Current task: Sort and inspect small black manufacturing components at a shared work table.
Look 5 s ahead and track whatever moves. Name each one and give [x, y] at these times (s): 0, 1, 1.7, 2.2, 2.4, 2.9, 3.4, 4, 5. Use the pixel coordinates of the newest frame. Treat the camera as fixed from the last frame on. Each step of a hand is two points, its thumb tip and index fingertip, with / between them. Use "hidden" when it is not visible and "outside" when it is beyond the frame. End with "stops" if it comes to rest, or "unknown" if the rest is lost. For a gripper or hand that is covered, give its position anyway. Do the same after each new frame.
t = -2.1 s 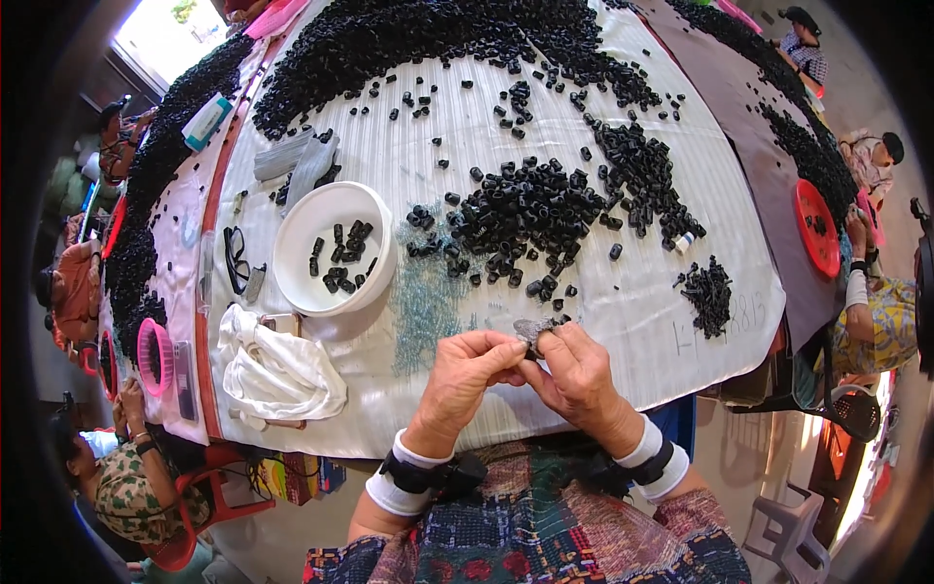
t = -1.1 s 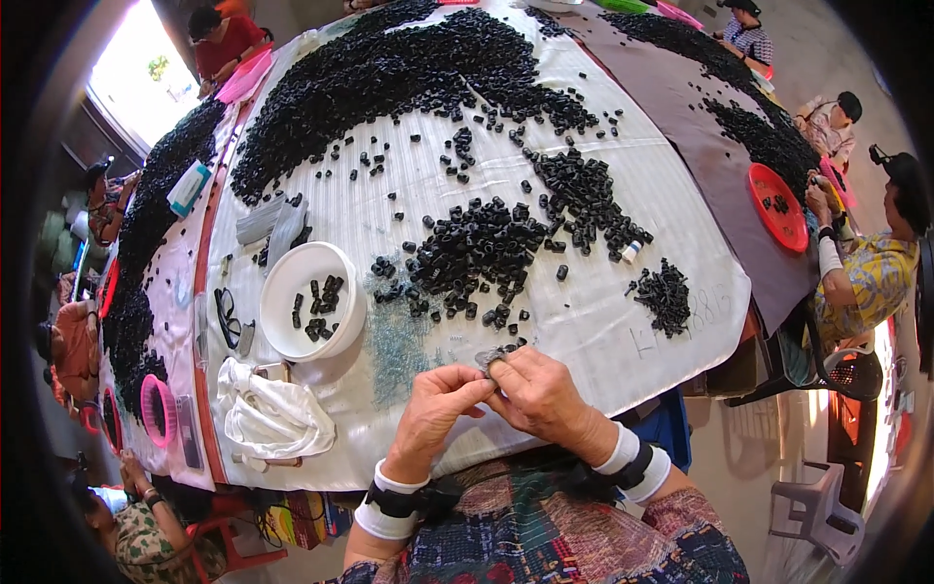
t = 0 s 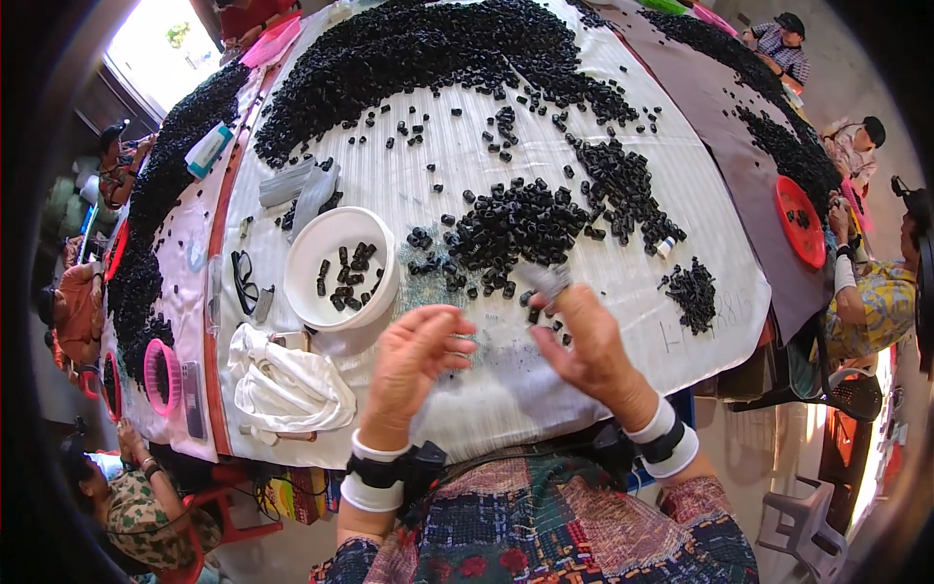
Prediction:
small black plastic cap: [534, 314] [490, 356] [509, 354] [519, 355] [522, 352] [505, 345] [492, 346] [478, 348] [510, 346]
left hand: [436, 314]/[449, 306] [488, 361]/[490, 350] [511, 364]/[507, 350] [517, 364]/[516, 350] [516, 361]/[515, 347] [501, 354]/[503, 343] unknown
right hand: [541, 329]/[542, 294] [542, 329]/[539, 305] [527, 355]/[523, 337] [535, 355]/[528, 335] [536, 351]/[528, 325] [560, 326]/[551, 297] [553, 310]/[545, 295] [544, 319]/[529, 302] [547, 330]/[546, 294]

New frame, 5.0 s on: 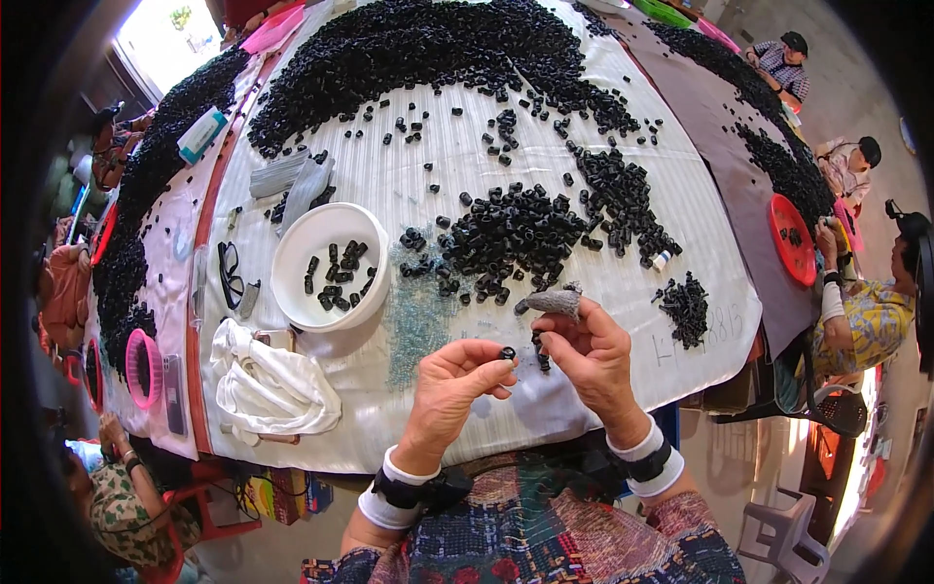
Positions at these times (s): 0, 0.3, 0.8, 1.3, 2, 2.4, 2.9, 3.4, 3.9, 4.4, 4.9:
small black plastic cap: [506, 353] [521, 357] [523, 359] [522, 361] [521, 363] [518, 367] [517, 366] [522, 361] [519, 370] [524, 380] [353, 280]
small black plastic insert: [537, 342] [527, 347] [527, 349] [525, 352] [523, 355] [520, 360] hidden hidden hidden hidden hidden
left hand: [500, 363]/[500, 351] [517, 368]/[516, 353] [520, 371]/[519, 356] [518, 369]/[518, 358] [512, 364]/[516, 358] [513, 362]/[517, 363] [506, 359]/[510, 358] [513, 359]/[515, 360] [507, 362]/[512, 362] [514, 369]/[520, 372] [342, 288]/[354, 289]
right hand: [544, 338]/[545, 302] [539, 350]/[544, 310] [537, 352]/[542, 317] [536, 353]/[537, 334] [537, 360]/[539, 347] [532, 369]/[534, 350] [505, 382]/[520, 348] [516, 375]/[526, 349] [514, 379]/[527, 361] [517, 387]/[530, 367] [542, 320]/[540, 298]

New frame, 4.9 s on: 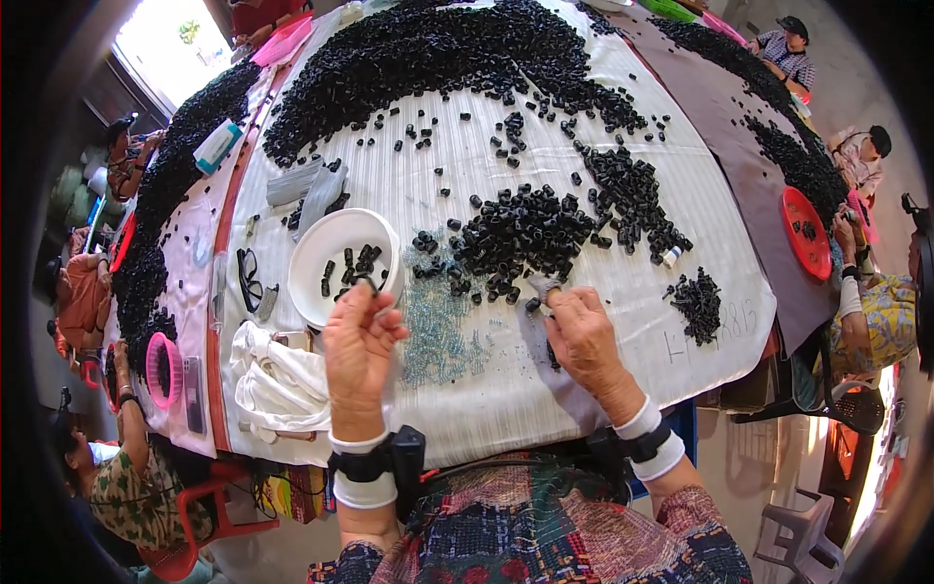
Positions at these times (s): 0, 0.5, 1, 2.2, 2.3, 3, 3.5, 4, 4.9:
small black plastic cap: [533, 305] [532, 311] [505, 358] [504, 353] [508, 352] [513, 353] [492, 348] [504, 354] [527, 364]
small black plastic insert: hidden hidden hidden hidden hidden hidden [569, 347] [571, 349] [544, 354]
left hand: [354, 290]/[366, 292] [352, 297]/[363, 289] [493, 354]/[498, 351] [506, 363]/[504, 350] [508, 364]/[505, 350] [509, 362]/[509, 349] [488, 357]/[491, 347] unknown
right hand: [551, 319]/[548, 297] [539, 321]/[534, 297] [529, 355]/[521, 321] [524, 363]/[514, 336] [526, 362]/[516, 335] [536, 350]/[531, 331] [585, 338]/[579, 320] [584, 351]/[585, 332] [551, 357]/[554, 326]

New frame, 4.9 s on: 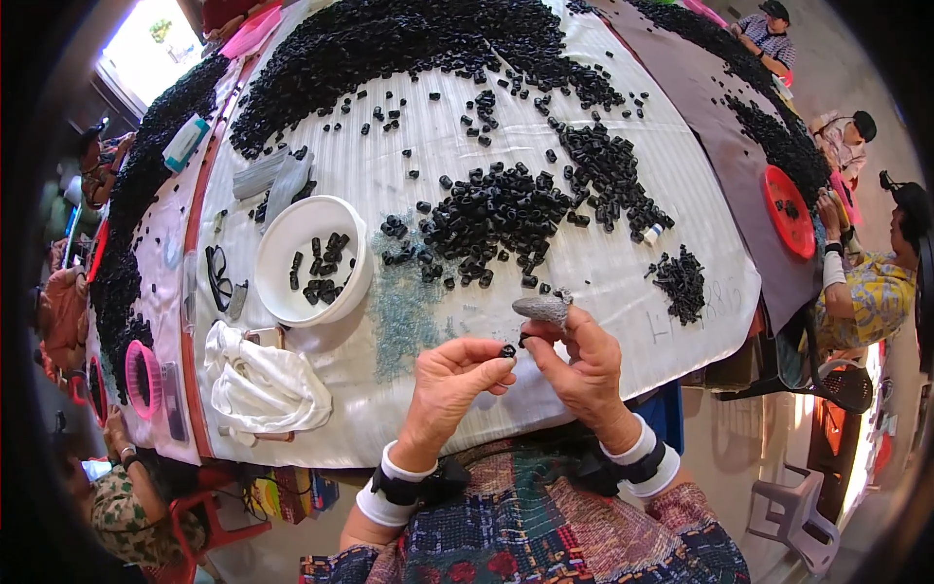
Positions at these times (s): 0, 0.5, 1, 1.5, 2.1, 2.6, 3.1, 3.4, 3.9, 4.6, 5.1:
small black plastic cap: [506, 350] [509, 352] [507, 354] [503, 356] [503, 358] [507, 352] [506, 356] [511, 357] [517, 369] [358, 281] hidden
small black plastic insert: [524, 339] [513, 342] [510, 345] [504, 350] hidden hidden hidden hidden hidden hidden hidden
left hand: [504, 362]/[505, 347] [507, 363]/[506, 350] [504, 363]/[505, 351] [499, 356]/[502, 352] [492, 347]/[496, 346] [496, 349]/[501, 348] [492, 349]/[499, 351] [499, 351]/[507, 355] [509, 365]/[513, 368] [353, 291]/[365, 286] [294, 273]/[306, 261]
right hand: [532, 341]/[533, 309] [522, 345]/[523, 314] [524, 349]/[523, 334] [520, 356]/[515, 337] [494, 369]/[508, 342] [506, 363]/[518, 337] [502, 365]/[515, 346] [506, 362]/[519, 347] [510, 378]/[524, 356] [570, 326]/[573, 304] [534, 310]/[530, 288]

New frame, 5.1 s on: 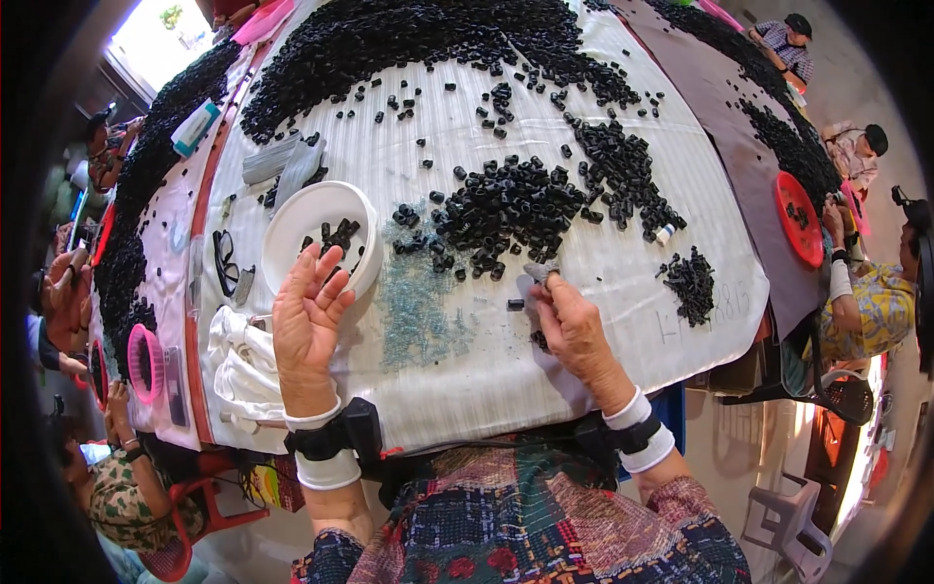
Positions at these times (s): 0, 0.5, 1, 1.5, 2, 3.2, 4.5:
small black plastic cap: hidden hidden [516, 309] [484, 333] [446, 324] [506, 332] [496, 341]
left hand: [302, 260]/[314, 248] [380, 305]/[388, 292] [417, 326]/[424, 316] [477, 335]/[479, 325] [443, 328]/[445, 312] [504, 342]/[503, 328] [493, 349]/[492, 339]
right hand: [542, 305]/[539, 282] [506, 312]/[499, 286] [523, 313]/[519, 283] [495, 345]/[489, 316] [490, 305]/[480, 278] [530, 333]/[525, 306] [538, 329]/[530, 308]

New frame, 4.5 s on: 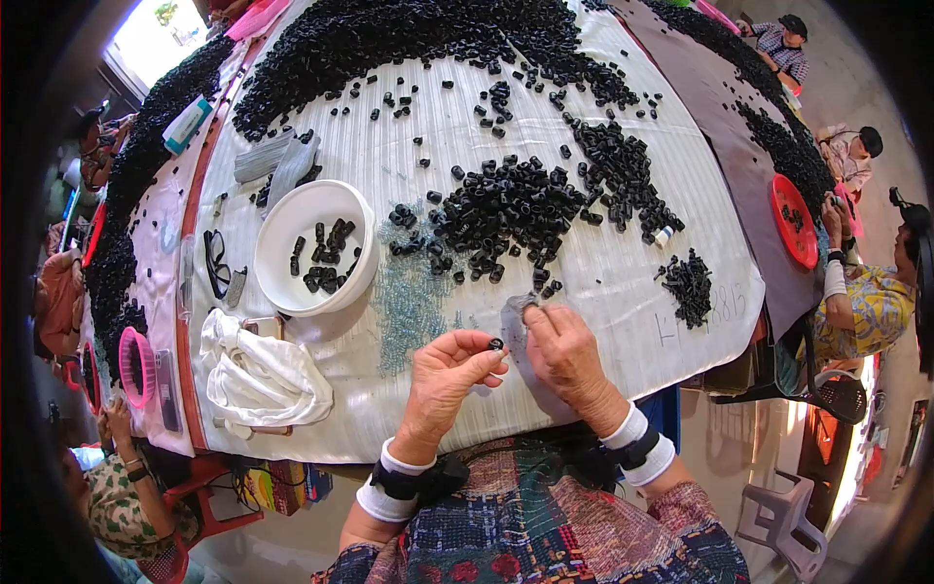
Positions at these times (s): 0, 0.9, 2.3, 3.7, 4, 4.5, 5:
small black plastic cap: [496, 345] [516, 348] [507, 360] [510, 351] [509, 349] [503, 345] [509, 359]
left hand: [493, 353]/[492, 342] [514, 357]/[512, 344] [500, 351]/[501, 350] [506, 356]/[509, 352] [506, 357]/[507, 351] stops
right hand: [537, 332]/[530, 311] [528, 342]/[537, 299] [498, 373]/[514, 344] [523, 350]/[523, 342] [521, 349]/[525, 334] [507, 365]/[516, 337] [503, 370]/[513, 343]

